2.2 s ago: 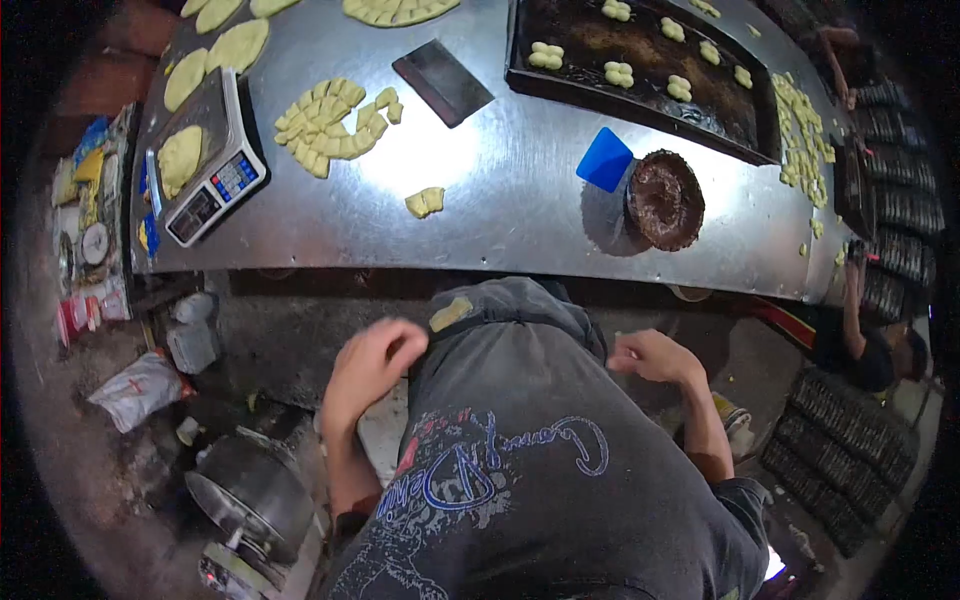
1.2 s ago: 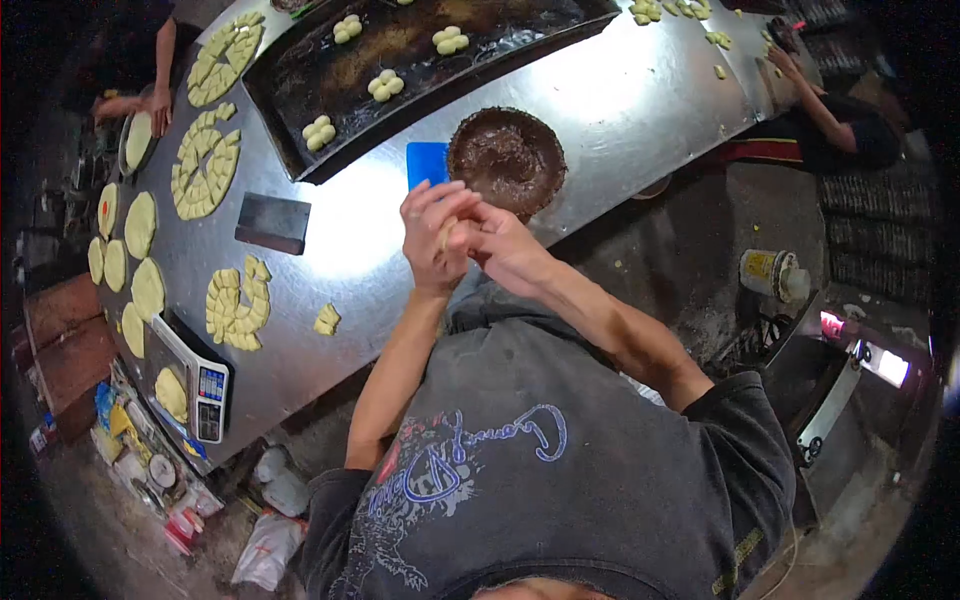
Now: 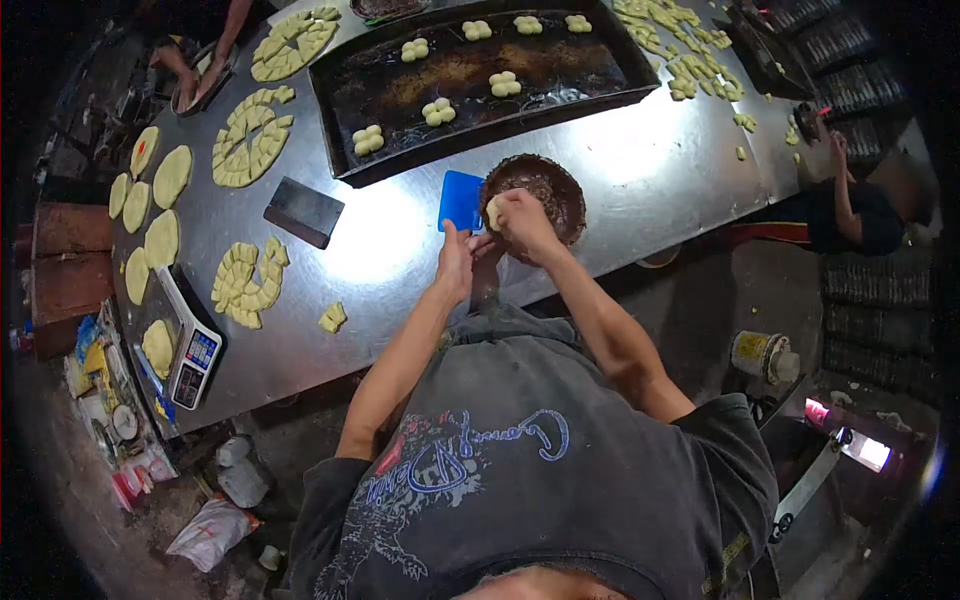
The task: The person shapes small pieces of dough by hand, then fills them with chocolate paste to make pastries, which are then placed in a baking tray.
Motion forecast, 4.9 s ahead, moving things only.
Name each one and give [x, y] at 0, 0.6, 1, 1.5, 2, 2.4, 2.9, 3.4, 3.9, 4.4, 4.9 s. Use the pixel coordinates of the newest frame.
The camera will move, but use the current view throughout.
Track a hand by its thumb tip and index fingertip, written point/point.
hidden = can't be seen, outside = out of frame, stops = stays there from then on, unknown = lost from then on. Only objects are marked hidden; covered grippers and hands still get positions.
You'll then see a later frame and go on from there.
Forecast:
small yellow dough piece: [495, 213] [396, 262] [367, 271] [394, 289] [400, 282] [382, 266] [393, 310] [365, 307] [390, 274] stops
small yellow dough piece: [338, 312] [338, 312] [338, 312] [338, 312] [338, 312] [338, 312] [338, 312] [338, 312] [328, 320] [379, 315] [435, 296]
left hand: [449, 218]/[471, 228] [342, 288]/[359, 277] [333, 327]/[331, 296] [350, 313]/[334, 287] [351, 286]/[381, 274] [348, 298]/[355, 274] [302, 332]/[375, 318] [289, 342]/[337, 313] [339, 343]/[318, 325] [326, 301]/[333, 278] [441, 331]/[447, 266]
right hand: [499, 200]/[497, 203] [386, 265]/[374, 257] [344, 310]/[343, 284] [359, 323]/[352, 304] [373, 301]/[387, 291] [354, 292]/[355, 281] [328, 332]/[337, 297] [338, 347]/[316, 331] [327, 329]/[311, 315] [364, 330]/[367, 325] [429, 292]/[417, 277]

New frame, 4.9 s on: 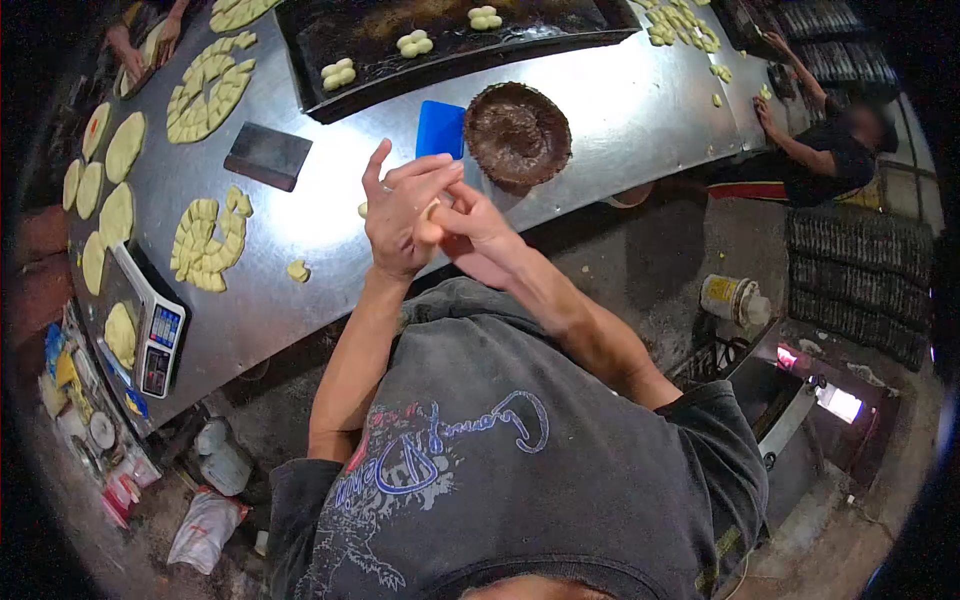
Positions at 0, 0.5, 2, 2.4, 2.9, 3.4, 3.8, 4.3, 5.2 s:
small yellow dough piece: [432, 214] [495, 161] [354, 510] [384, 470] [422, 364] [441, 229] [418, 236] [353, 267] [364, 224]
small yellow dough piece: [298, 270] [298, 270] [298, 270] [298, 270] [298, 270] [298, 270] [298, 270] [298, 270] [270, 287]
left hand: [455, 241]/[454, 173] [432, 168]/[453, 173] [374, 526]/[351, 519] [390, 496]/[369, 488] [404, 366]/[393, 331] [452, 237]/[435, 208] [369, 233]/[428, 226] [313, 293]/[335, 277] [218, 370]/[221, 349]
right hand: [433, 202]/[415, 190] [499, 151]/[501, 152] [369, 519]/[342, 512] [390, 478]/[394, 469] [433, 391]/[433, 386] [445, 217]/[445, 207] [410, 234]/[413, 217] [349, 279]/[339, 266] [269, 301]/[266, 297]

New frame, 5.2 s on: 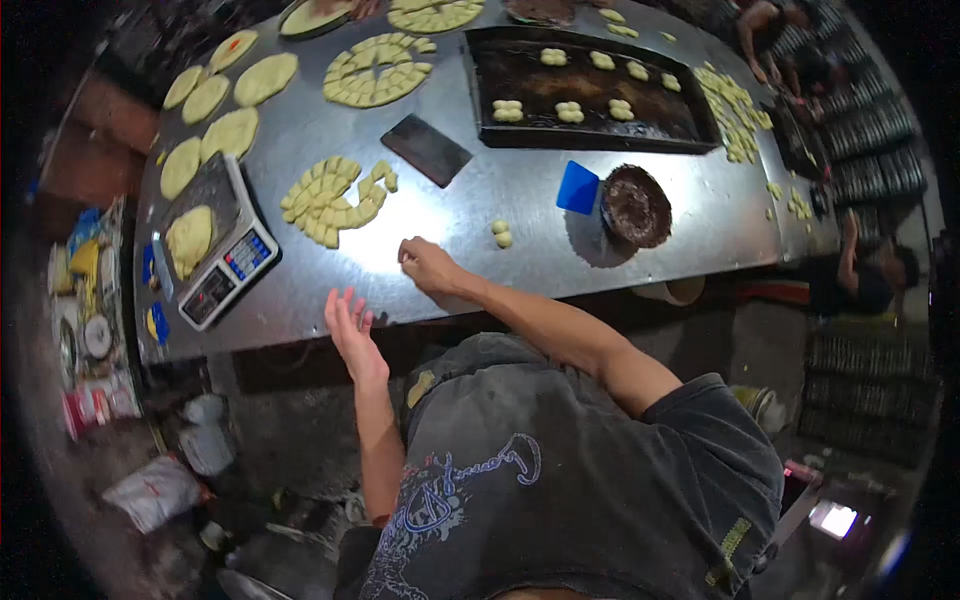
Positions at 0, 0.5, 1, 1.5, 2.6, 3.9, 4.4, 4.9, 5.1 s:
small yellow dough piece: [405, 256] [531, 235] [638, 223] [626, 217] [528, 230] [562, 238] [529, 235] [512, 238] [512, 238]
left hand: [334, 302]/[335, 289] [567, 213]/[570, 191] [610, 212]/[598, 216] [609, 205]/[602, 210] [529, 223]/[530, 212] [553, 202]/[577, 225] [498, 251]/[491, 251] [359, 304]/[367, 296] [334, 339]/[343, 329]
right hand: [406, 266]/[401, 263] [545, 233]/[534, 222] [650, 211]/[644, 217] [641, 193]/[629, 203] [547, 216]/[536, 221] [572, 216]/[574, 209] [525, 237]/[525, 224] [405, 197]/[409, 194] [378, 180]/[386, 162]

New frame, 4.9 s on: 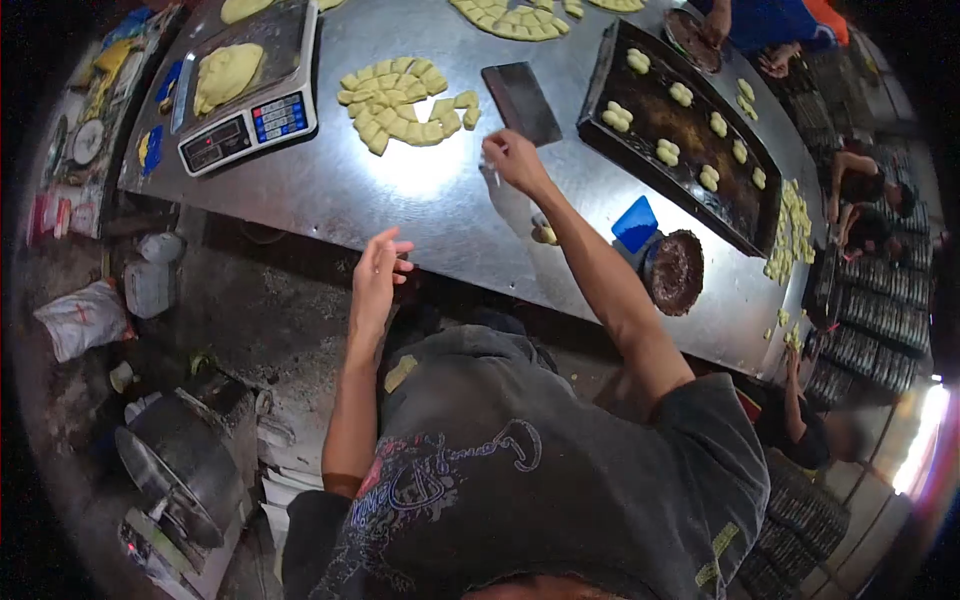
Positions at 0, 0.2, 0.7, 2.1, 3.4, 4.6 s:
small yellow dough piece: [471, 115] [471, 113] [485, 255] [667, 282] [605, 257] [623, 276]
left hand: [390, 240]/[399, 231] [344, 263]/[354, 251] [443, 213]/[450, 200] [656, 265]/[645, 265] [631, 240]/[627, 208] [639, 261]/[628, 293]
right hand: [484, 145]/[488, 143] [462, 110]/[479, 97] [491, 256]/[482, 246] [687, 273]/[674, 273] [625, 257]/[619, 251] [633, 260]/[626, 259]

